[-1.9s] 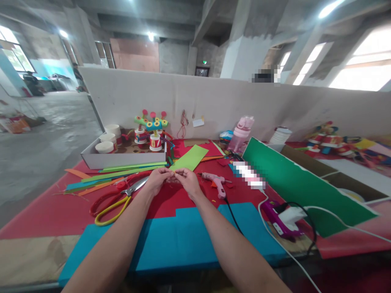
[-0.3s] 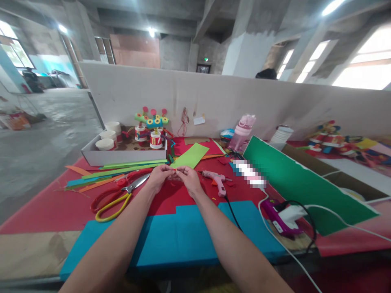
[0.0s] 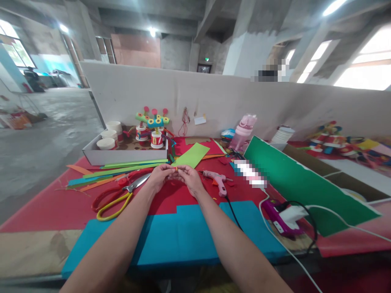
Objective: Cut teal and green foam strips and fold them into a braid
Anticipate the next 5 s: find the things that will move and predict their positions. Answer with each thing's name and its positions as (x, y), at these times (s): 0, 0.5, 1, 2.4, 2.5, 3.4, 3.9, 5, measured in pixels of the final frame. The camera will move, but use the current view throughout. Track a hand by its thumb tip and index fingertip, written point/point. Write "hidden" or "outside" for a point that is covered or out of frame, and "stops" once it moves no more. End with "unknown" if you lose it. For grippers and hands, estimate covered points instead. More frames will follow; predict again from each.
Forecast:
small red and yellow striped foam piece: (177, 169) (176, 168) (177, 166) (178, 168) (179, 169) (178, 167) (185, 164) hidden
left hand: (177, 170)/(174, 169) (176, 168)/(175, 170) (179, 170)/(177, 168) (179, 170)/(179, 167) (178, 170)/(178, 167) (176, 167)/(176, 163) (175, 168)/(175, 170) (173, 178)/(176, 182)
right hand: (178, 169)/(178, 168) (177, 170)/(177, 166) (178, 169)/(180, 167) (180, 167)/(182, 167) (181, 166)/(182, 166) (184, 163)/(182, 166) (186, 164)/(188, 164) (194, 172)/(193, 175)

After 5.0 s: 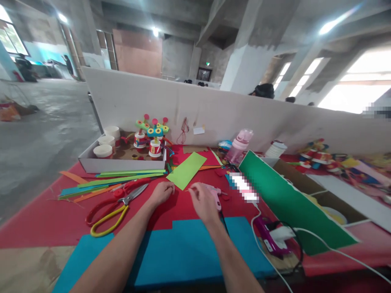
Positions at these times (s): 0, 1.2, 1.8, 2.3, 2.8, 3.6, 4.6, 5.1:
long lime green foam strips: hidden hidden hidden hidden (143, 174) (193, 225) (195, 228) (190, 223)
teal foam strip: hidden hidden hidden hidden hidden hidden (151, 147) (180, 181)
left hand: (171, 190)/(173, 194) (170, 189)/(175, 190) (170, 188)/(172, 191) (143, 174)/(146, 172) (140, 169)/(140, 170) (161, 181)/(160, 186) (143, 155)/(144, 155) (178, 189)/(175, 189)
right hand: (191, 189)/(191, 191) (191, 179)/(190, 180) (185, 181)/(183, 189) (182, 182)/(181, 189) (181, 182)/(179, 189) (184, 179)/(182, 182) (180, 180)/(177, 184) (189, 175)/(186, 179)

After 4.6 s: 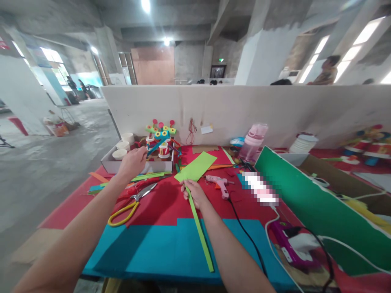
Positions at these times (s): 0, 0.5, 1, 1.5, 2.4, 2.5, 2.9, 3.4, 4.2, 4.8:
long lime green foam strips: (199, 226) (193, 221) (188, 219) (186, 224) (194, 233) (196, 235) (195, 235) (195, 233) (192, 229) (185, 218)
long lime green foam strips: hidden (167, 212) (162, 219) (158, 222) (180, 228) (184, 230) (182, 230) (184, 228) (185, 219) (158, 213)
teal foam strip: (154, 148) (182, 179) (178, 190) (176, 190) (168, 191) (167, 189) (168, 191) (156, 185) (139, 176) (139, 176)
left hand: (147, 156)/(149, 156) (181, 187)/(179, 187) (180, 191)/(181, 191) (181, 188)/(177, 194) (164, 172)/(163, 177) (157, 168)/(157, 173) (165, 173)/(166, 176) unknown
right hand: (184, 179)/(182, 183) (192, 174)/(191, 178) (187, 177)/(191, 181) (183, 180)/(187, 183) unknown

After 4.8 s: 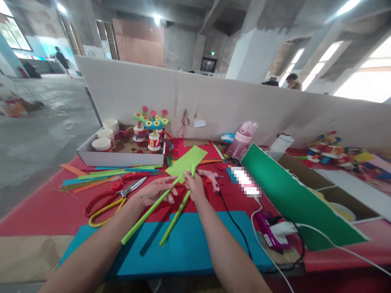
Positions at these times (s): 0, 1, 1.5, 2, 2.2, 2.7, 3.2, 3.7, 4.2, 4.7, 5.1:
scissors with red and yellow handles: (120, 198) (120, 198) (120, 198) (120, 198) (120, 198) (120, 198) (120, 198) (120, 198) (119, 200) (145, 188) (169, 176)
long lime green foam strips: (178, 213) (182, 223) (180, 220) (179, 219) (178, 219) (178, 218) (179, 216) (178, 220) (177, 220) (178, 219) (179, 214)
long lime green foam strips: (150, 210) (145, 228) (144, 223) (147, 215) (147, 217) (153, 213) (152, 215) (155, 213) (158, 215) (155, 200) hidden
left hand: (173, 185)/(178, 180) (176, 184)/(175, 189) (176, 183)/(175, 190) (172, 177)/(173, 185) (174, 178)/(176, 188) (179, 184)/(178, 196) (180, 187)/(178, 199) (155, 186)/(155, 188) (110, 208)/(117, 191) unknown
right hand: (184, 171)/(187, 175) (177, 174)/(177, 178) (176, 176)/(178, 179) unknown

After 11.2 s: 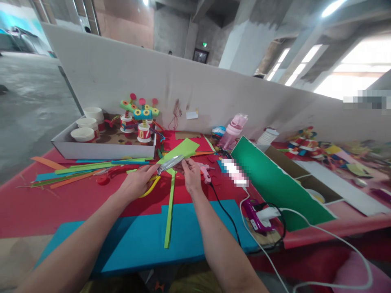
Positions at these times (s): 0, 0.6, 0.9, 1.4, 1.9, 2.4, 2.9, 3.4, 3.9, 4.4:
scissors with red and yellow handles: (157, 172) (156, 173) (157, 173) (157, 172) (157, 173) (158, 173) (158, 173) (146, 160) (151, 167) (152, 171)
long lime green foam strips: (152, 165) (152, 165) (152, 166) (152, 166) (151, 166) (151, 167) (151, 167) (157, 173) (161, 173) (150, 178)
left hand: (153, 177)/(159, 166) (154, 177)/(158, 168) (153, 177)/(158, 167) (154, 177)/(159, 169) (154, 178)/(160, 169) (156, 178)/(160, 169) (155, 178)/(159, 170) (143, 170)/(147, 155) (158, 175)/(158, 164) (151, 175)/(156, 164)

